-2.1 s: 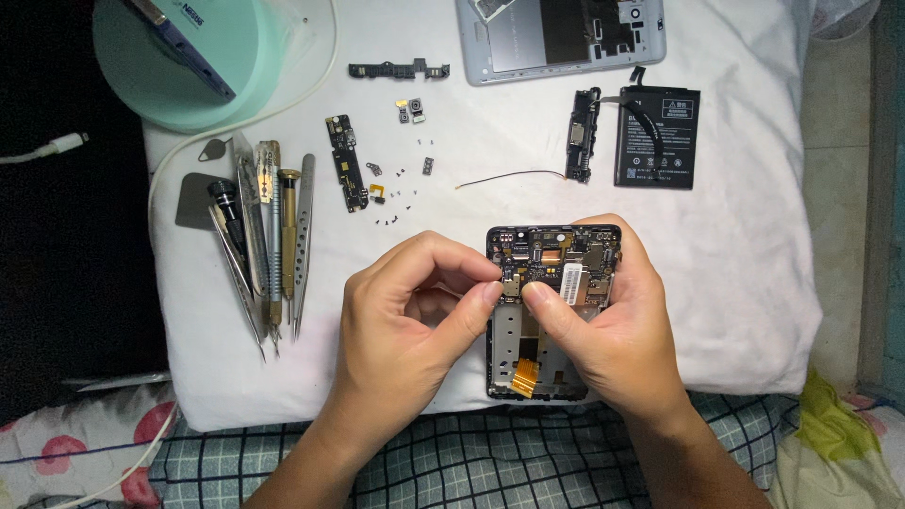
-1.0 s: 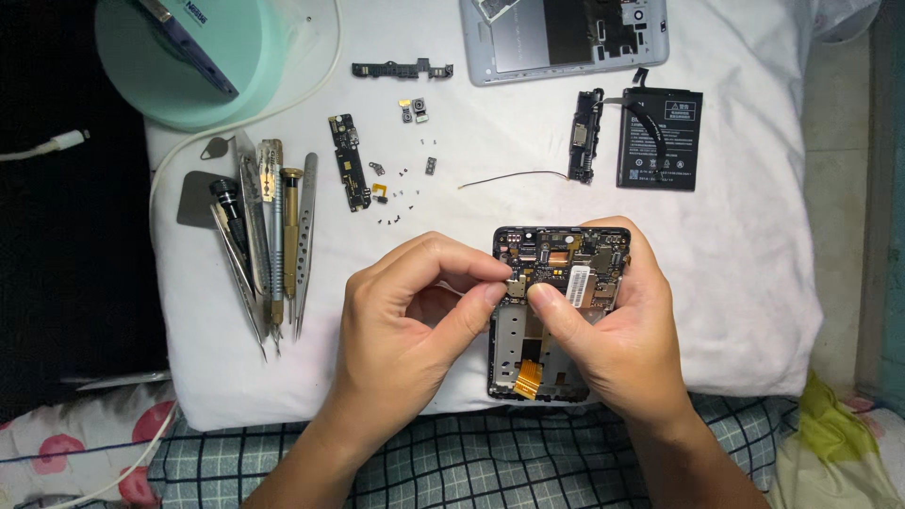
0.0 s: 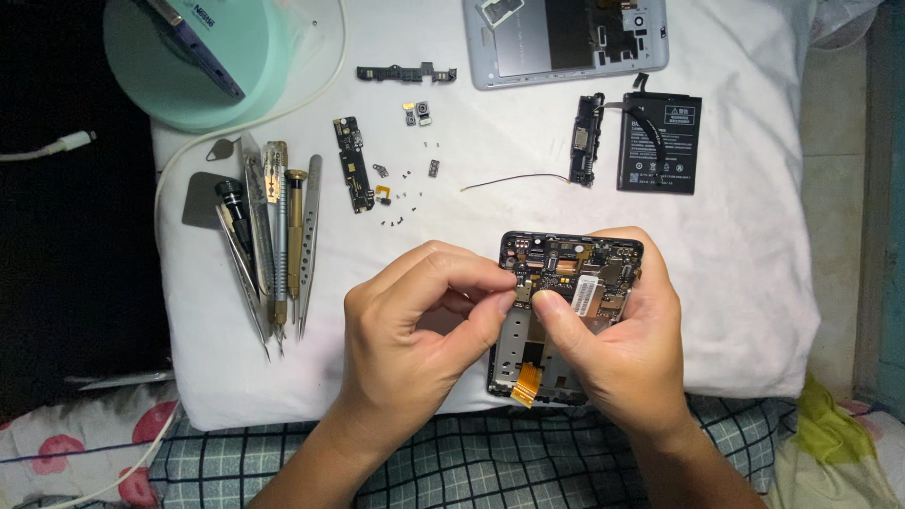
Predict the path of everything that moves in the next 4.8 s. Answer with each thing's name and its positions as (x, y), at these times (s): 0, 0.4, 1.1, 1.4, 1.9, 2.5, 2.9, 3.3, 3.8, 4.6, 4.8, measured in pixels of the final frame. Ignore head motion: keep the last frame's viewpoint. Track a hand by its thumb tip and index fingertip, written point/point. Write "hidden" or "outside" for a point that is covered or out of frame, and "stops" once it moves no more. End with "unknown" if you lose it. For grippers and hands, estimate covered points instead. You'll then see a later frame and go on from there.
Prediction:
opened smartphone chassis with exposed motherboard: (560, 318) (562, 319) (562, 324) (563, 324) (559, 326) (562, 329) (559, 340) (552, 335) (526, 316) (470, 309) (474, 310)
left hand: (506, 297)/(510, 293) (511, 297)/(502, 291) (508, 303)/(490, 293) (509, 309)/(489, 295) (502, 312)/(500, 283) (505, 317)/(497, 290) (507, 320)/(490, 302) (504, 313)/(487, 295) (495, 299)/(491, 226) (460, 293)/(468, 200) (463, 295)/(470, 201)
right hand: (542, 300)/(578, 269) (543, 301)/(580, 271) (541, 312)/(581, 278) (542, 312)/(580, 278) (543, 311)/(574, 271) (539, 322)/(576, 284) (535, 337)/(577, 298) (530, 330)/(570, 290) (531, 305)/(542, 242) (561, 289)/(521, 268) (559, 287)/(525, 268)

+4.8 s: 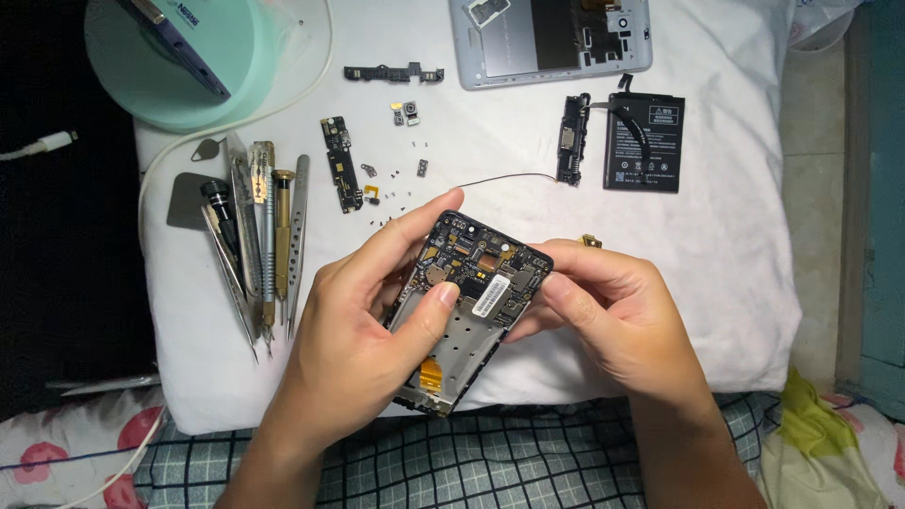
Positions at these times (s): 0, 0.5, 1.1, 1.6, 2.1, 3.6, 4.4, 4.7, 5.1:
opened smartphone chassis with exposed motherboard: (462, 311) (491, 313) (549, 331) (540, 332) (540, 333) (538, 333) stops
left hand: (451, 296)/(457, 202) (473, 308)/(451, 243) (493, 320)/(510, 286) (493, 309)/(500, 302) (492, 310)/(500, 302) (487, 307)/(488, 309) (479, 302)/(486, 311) (481, 298)/(490, 304) (480, 296)/(493, 295)
right hand: (547, 287)/(513, 268) (532, 302)/(512, 257) (542, 319)/(523, 276) (527, 319)/(510, 290) (524, 320)/(507, 290) (527, 319)/(520, 304) (525, 319)/(505, 296) (531, 309)/(509, 294) (528, 307)/(507, 289)

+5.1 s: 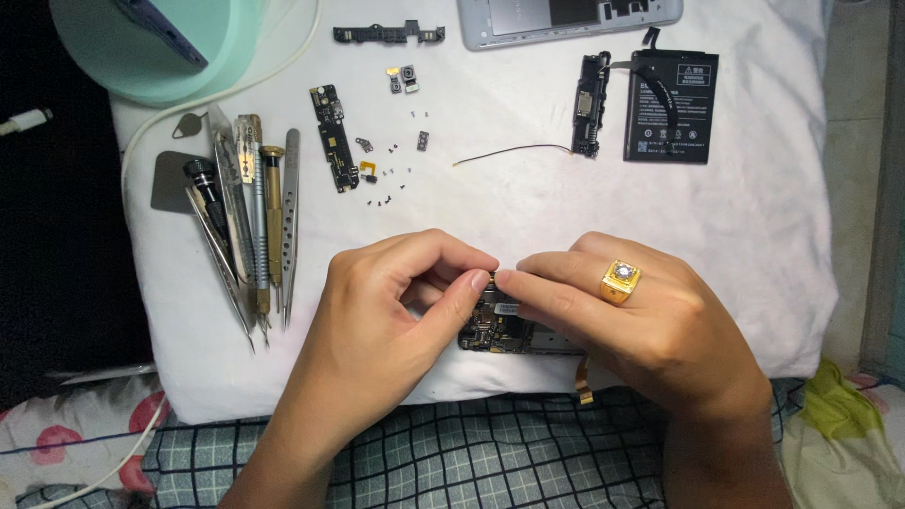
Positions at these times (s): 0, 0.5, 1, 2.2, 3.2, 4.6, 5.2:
opened smartphone chassis with exposed motherboard: (539, 321) (549, 311) (487, 313) (457, 333) (461, 335) (464, 332) (458, 338)
left hand: (482, 282)/(496, 281) (484, 287)/(489, 224) (501, 300)/(475, 219) (485, 303)/(481, 246) (488, 308)/(483, 252) (490, 304)/(485, 255) (502, 303)/(483, 268)
right hand: (535, 294)/(511, 275) (553, 288)/(535, 253) (533, 286)/(537, 248) (530, 285)/(534, 294) (536, 286)/(539, 294) (530, 289)/(540, 294) (526, 296)/(541, 302)

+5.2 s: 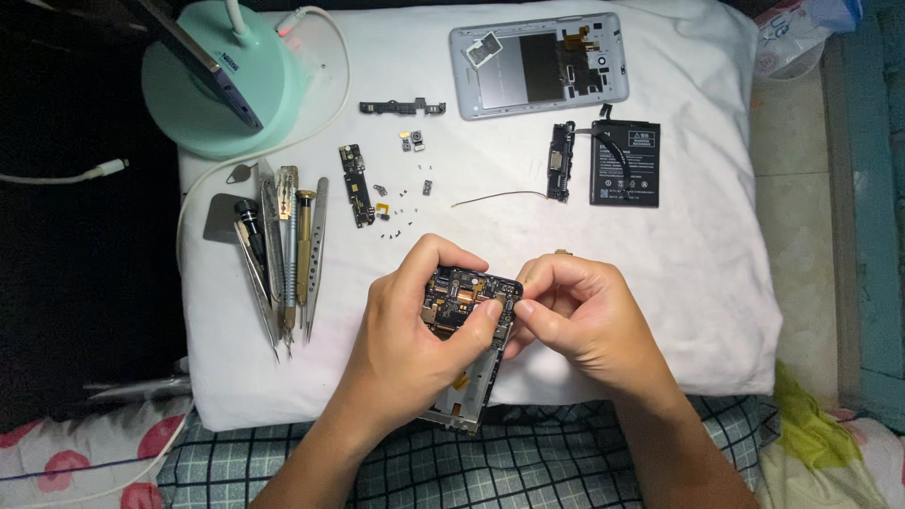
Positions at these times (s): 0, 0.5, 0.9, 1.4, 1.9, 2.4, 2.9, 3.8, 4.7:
opened smartphone chassis with exposed motherboard: (458, 346) (459, 339) (461, 333) (456, 330) (455, 331) (456, 330) (458, 325) (498, 299) (524, 285)
left hand: (494, 314)/(479, 286) (494, 301)/(472, 280) (499, 292)/(474, 273) (492, 279)/(469, 264) (498, 281)/(467, 267) (493, 282)/(464, 270) (461, 282)/(472, 248) (469, 297)/(476, 207) (493, 297)/(491, 268)
right hand: (515, 312)/(528, 318) (513, 301)/(525, 305) (514, 291)/(528, 297) (507, 293)/(514, 288) (506, 296)/(509, 294) (503, 296)/(507, 293) (508, 286)/(507, 282) (556, 250)/(558, 243) (523, 291)/(529, 221)

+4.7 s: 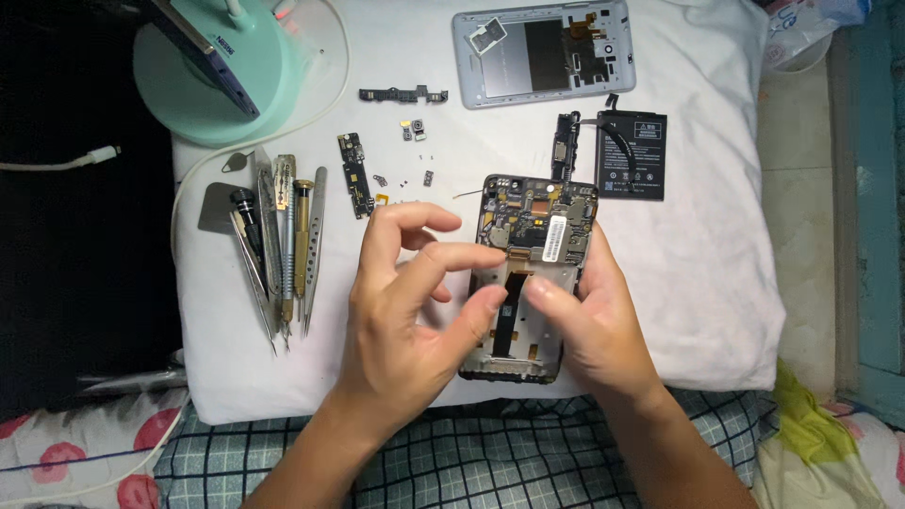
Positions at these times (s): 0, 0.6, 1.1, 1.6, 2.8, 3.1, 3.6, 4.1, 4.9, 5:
opened smartphone chassis with exposed motherboard: (527, 279) (519, 263) stops
left hand: (496, 291)/(495, 262) (510, 289)/(502, 283) (509, 291)/(493, 291) (508, 286)/(506, 265) (495, 289)/(515, 258) (498, 288)/(518, 258) (495, 289)/(519, 258) (496, 287)/(520, 257) (503, 288)/(527, 251) (500, 283)/(515, 246)
right hand: (527, 285)/(533, 214) (531, 278)/(545, 215) (538, 283)/(554, 210) (535, 288)/(554, 218) (529, 289)/(565, 230) (528, 288)/(560, 230) (531, 287)/(571, 231) (528, 287)/(567, 226) (528, 281)/(561, 229) (531, 279)/(559, 223)

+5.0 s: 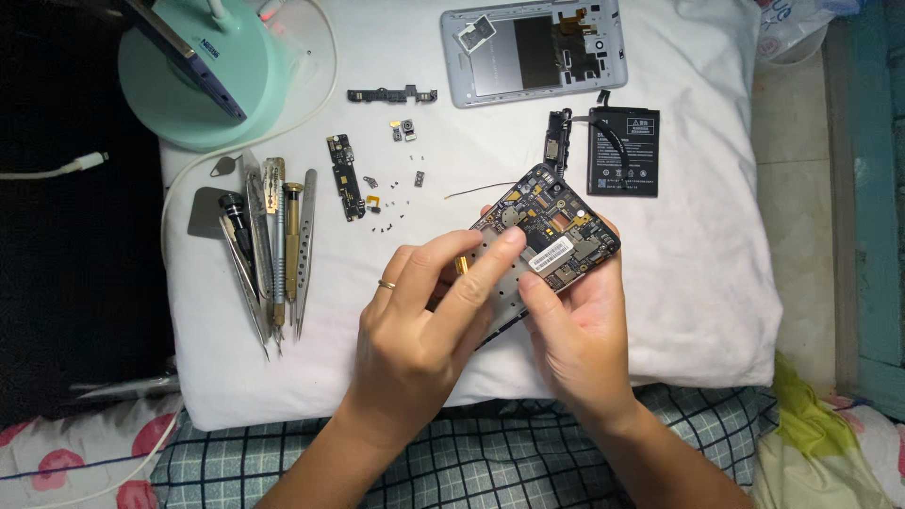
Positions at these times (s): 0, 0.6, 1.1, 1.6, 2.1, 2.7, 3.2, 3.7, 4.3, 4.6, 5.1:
right hand: (523, 279)/(551, 221) (534, 271)/(547, 215) (534, 273)/(551, 217) (532, 275)/(550, 222) (529, 275)/(545, 218) (527, 275)/(542, 219) (525, 278)/(539, 222) (526, 278)/(541, 220) (523, 278)/(540, 221) (517, 280)/(539, 220) (506, 278)/(530, 226)

